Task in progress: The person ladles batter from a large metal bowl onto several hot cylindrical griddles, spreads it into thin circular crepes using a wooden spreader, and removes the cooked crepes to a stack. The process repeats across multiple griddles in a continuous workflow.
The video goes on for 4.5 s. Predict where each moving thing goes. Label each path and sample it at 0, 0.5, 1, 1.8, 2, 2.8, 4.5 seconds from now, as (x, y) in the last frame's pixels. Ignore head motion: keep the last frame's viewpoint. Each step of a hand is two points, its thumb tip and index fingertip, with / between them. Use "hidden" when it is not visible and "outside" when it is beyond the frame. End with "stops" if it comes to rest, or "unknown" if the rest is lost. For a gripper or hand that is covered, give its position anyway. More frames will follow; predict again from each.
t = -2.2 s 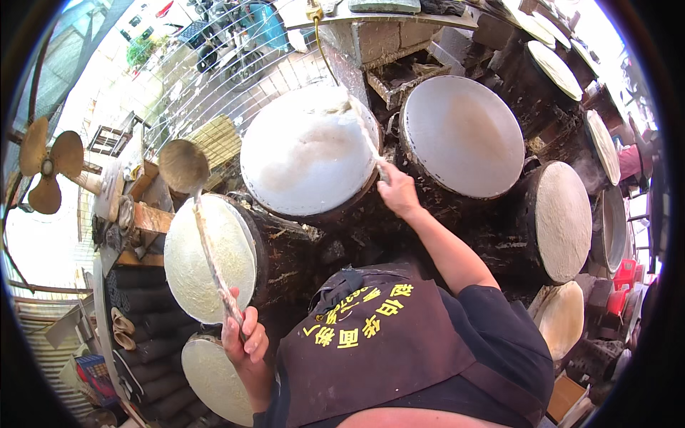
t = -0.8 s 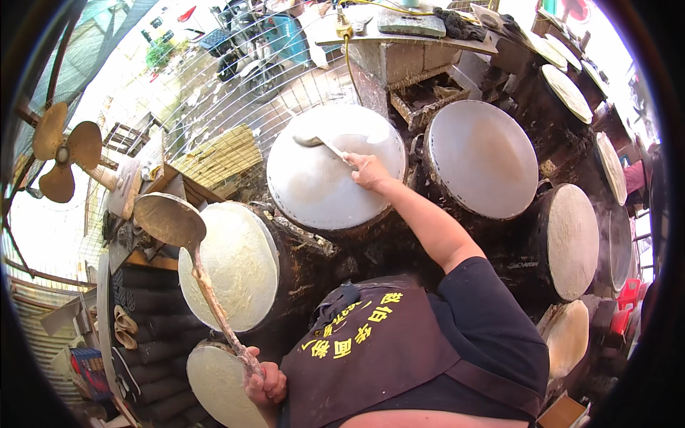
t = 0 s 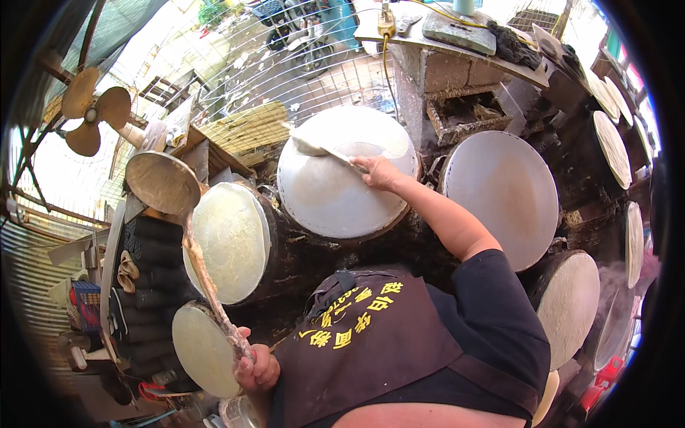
long-handled metal ladle: (192, 244) (202, 252) (193, 264) (186, 266) (188, 268) (217, 252) (251, 249)
flat wooden spreader stick: (327, 151) (328, 155) (350, 135) (329, 162) (343, 171) (375, 161) (405, 194)
left hand: (240, 361)/(242, 327) (259, 371)/(256, 334) (257, 375)/(254, 340) (253, 380)/(247, 344) (256, 382)/(251, 346) (247, 363)/(254, 329) (249, 355)/(262, 317)
right hand: (368, 175)/(351, 160) (381, 166)/(361, 158) (383, 143)/(368, 138) (386, 147)/(376, 147) (388, 154)/(379, 156) (436, 230)/(427, 210) (420, 225)/(418, 206)

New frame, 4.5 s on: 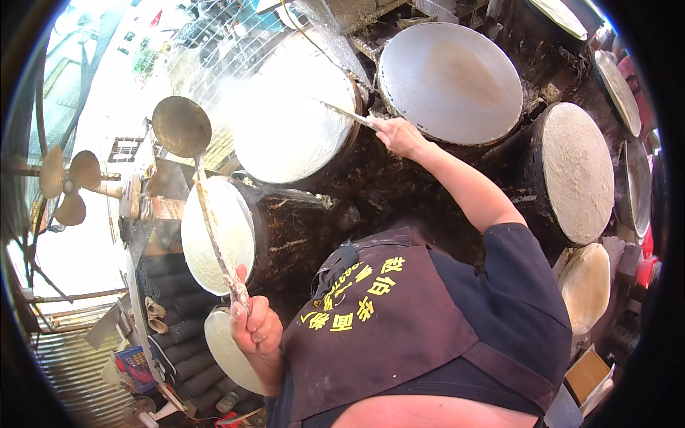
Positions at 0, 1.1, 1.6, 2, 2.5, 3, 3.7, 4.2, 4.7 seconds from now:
long-handled metal ladle: (204, 198) (233, 180) (212, 196) (218, 210) (231, 226) (253, 203) (259, 148) (275, 167) (281, 239)
flat wooden spreader stick: (349, 114) (329, 101) (339, 97) (339, 104) (326, 95) (330, 109) (352, 144) (342, 146) (339, 83)
left hand: (234, 305)/(241, 266) (238, 294)/(251, 260) (236, 311)/(244, 275) (246, 320)/(253, 284) (257, 330)/(260, 296) (256, 284)/(267, 259) (273, 187)/(269, 177) (264, 204)/(280, 191) (293, 297)/(287, 273)
right hand: (378, 137)/(367, 121) (347, 122)/(333, 105) (358, 125)/(348, 105) (358, 132)/(347, 113) (350, 113)/(335, 98) (361, 116)/(341, 109) (375, 188)/(369, 162) (374, 184)/(362, 157) (380, 118)/(365, 100)

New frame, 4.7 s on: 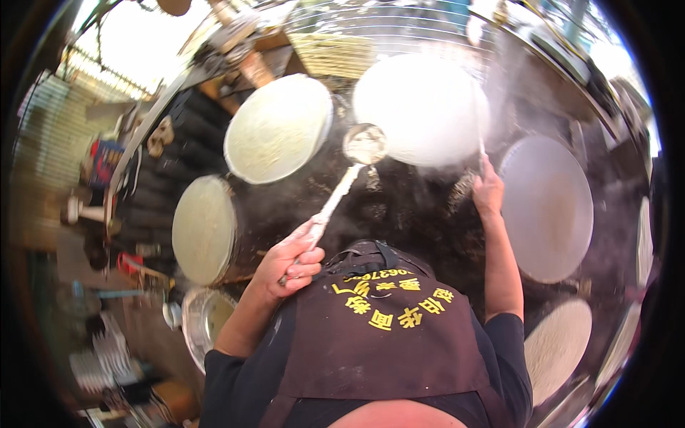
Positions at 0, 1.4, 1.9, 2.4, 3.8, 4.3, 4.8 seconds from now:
long-handled metal ladle: (342, 188) (224, 265) (235, 252) (227, 251) (332, 309) (437, 376) (443, 386)
flat wooden spreader stick: (478, 123) (247, 221) (221, 305) (224, 312) (282, 332) (356, 394) (364, 413)
round cooked crepe: (278, 128) (278, 128) (278, 128) (271, 132) (423, 352) (481, 425) (468, 403)
left hand: (309, 239)/(321, 217) (215, 303)/(220, 287) (220, 294)/(232, 281) (219, 301)/(227, 287) (266, 311)/(268, 330) (349, 381)/(345, 399) (369, 401)/(364, 422)
right hand: (480, 176)/(483, 153) (289, 269)/(279, 247) (276, 215)/(270, 202) (292, 140)/(295, 141) (420, 360)/(423, 358) outside outside

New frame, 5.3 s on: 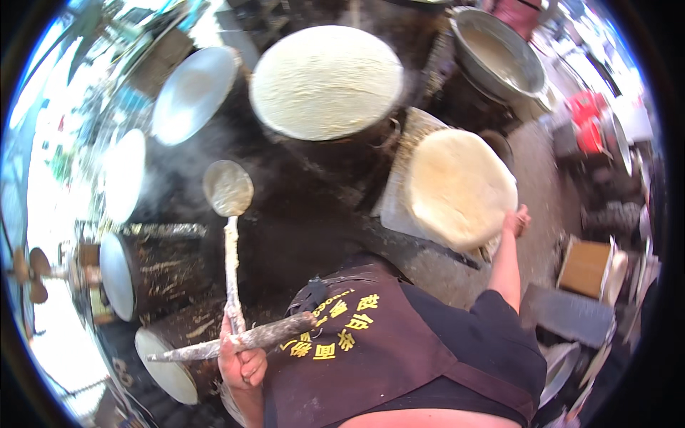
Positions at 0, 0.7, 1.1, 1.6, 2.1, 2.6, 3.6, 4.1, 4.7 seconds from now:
long-handled metal ladle: (231, 246) (216, 338) (312, 381) (317, 370) (315, 358) (281, 411) (175, 290) (181, 97) (194, 55)
flat wooden spreader stick: (236, 342) (224, 362) (241, 342) (247, 325) (250, 316) (243, 314) (184, 249) (226, 88) (242, 64)
left hand: (220, 337)/(225, 310) (261, 361)/(251, 356) (335, 379)/(324, 382) (346, 380)/(328, 379) (337, 368)/(333, 362) (335, 410)/(321, 408) (195, 324)/(189, 312) (180, 128)/(187, 120) (186, 86)/(183, 70)
right hand: (513, 213)/(522, 208) (269, 321)/(244, 323) (276, 316)/(261, 317) (281, 309)/(266, 308) (286, 296)/(271, 296) (273, 278)/(260, 284) (232, 235)/(214, 233) (262, 115)/(252, 98) (261, 106)/(259, 86)

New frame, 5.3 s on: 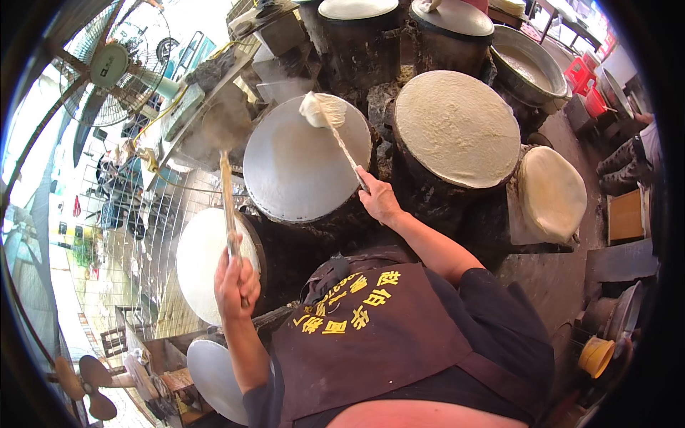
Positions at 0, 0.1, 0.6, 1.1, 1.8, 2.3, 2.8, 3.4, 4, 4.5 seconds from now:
long-handled metal ladle: (227, 193) (216, 206) (159, 260) (161, 261) (176, 262) (180, 272) (184, 282) (182, 289) (191, 297) (201, 297)
flat wooden spreader stick: (341, 143) (348, 144) (349, 122) (311, 128) (320, 116) (296, 114) (280, 153) (281, 140) (291, 168) (323, 153)
left hand: (234, 260)/(237, 239) (226, 289)/(231, 266) (209, 353)/(209, 321) (211, 359)/(214, 328) (240, 363)/(238, 330) (254, 369)/(249, 338) (258, 371)/(253, 343) (277, 374)/(260, 343) (283, 383)/(274, 350) (290, 380)/(278, 350)
right hand: (363, 191)/(362, 167) (370, 186)/(368, 162) (366, 165)/(362, 143) (339, 163)/(328, 149) (348, 136)/(333, 122) (338, 133)/(320, 121) (329, 144)/(311, 147) (329, 133)/(312, 135) (339, 129)/(325, 137) (370, 105)/(358, 111)

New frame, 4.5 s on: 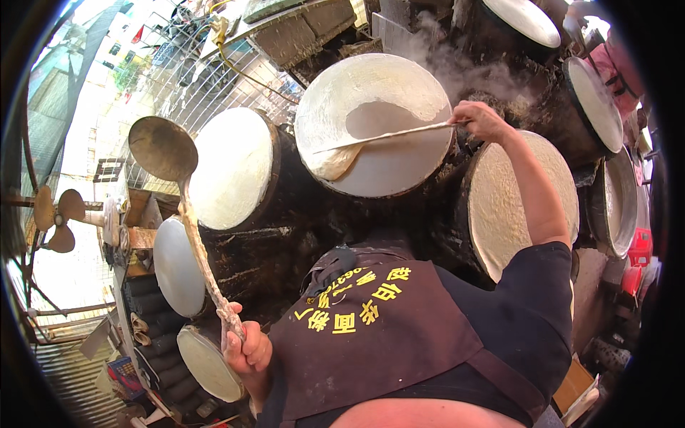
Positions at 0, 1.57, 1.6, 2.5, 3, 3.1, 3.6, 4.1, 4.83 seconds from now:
long-handled metal ladle: (189, 220) (218, 205) (218, 204) (261, 200) (286, 180) (276, 190) (275, 191) (269, 206) (286, 217)
flat wooden spreader stick: (391, 135) (345, 201) (350, 201) (408, 164) (428, 145) (420, 135) (443, 130) (394, 140) (395, 142)
left hand: (226, 333)/(231, 301) (197, 292)/(220, 269) (198, 293)/(221, 270) (223, 310)/(248, 280) (228, 300)/(260, 272) (225, 300)/(253, 274) (226, 294)/(255, 271) (227, 303)/(253, 279) (250, 287)/(276, 269)
right hand: (467, 125)/(451, 122) (372, 254)/(378, 233) (368, 257)/(373, 237) (429, 223)/(434, 200) (422, 179)/(429, 157) (416, 213)/(432, 189) (425, 188)/(436, 160) (396, 191)/(400, 163) (419, 174)/(410, 150)

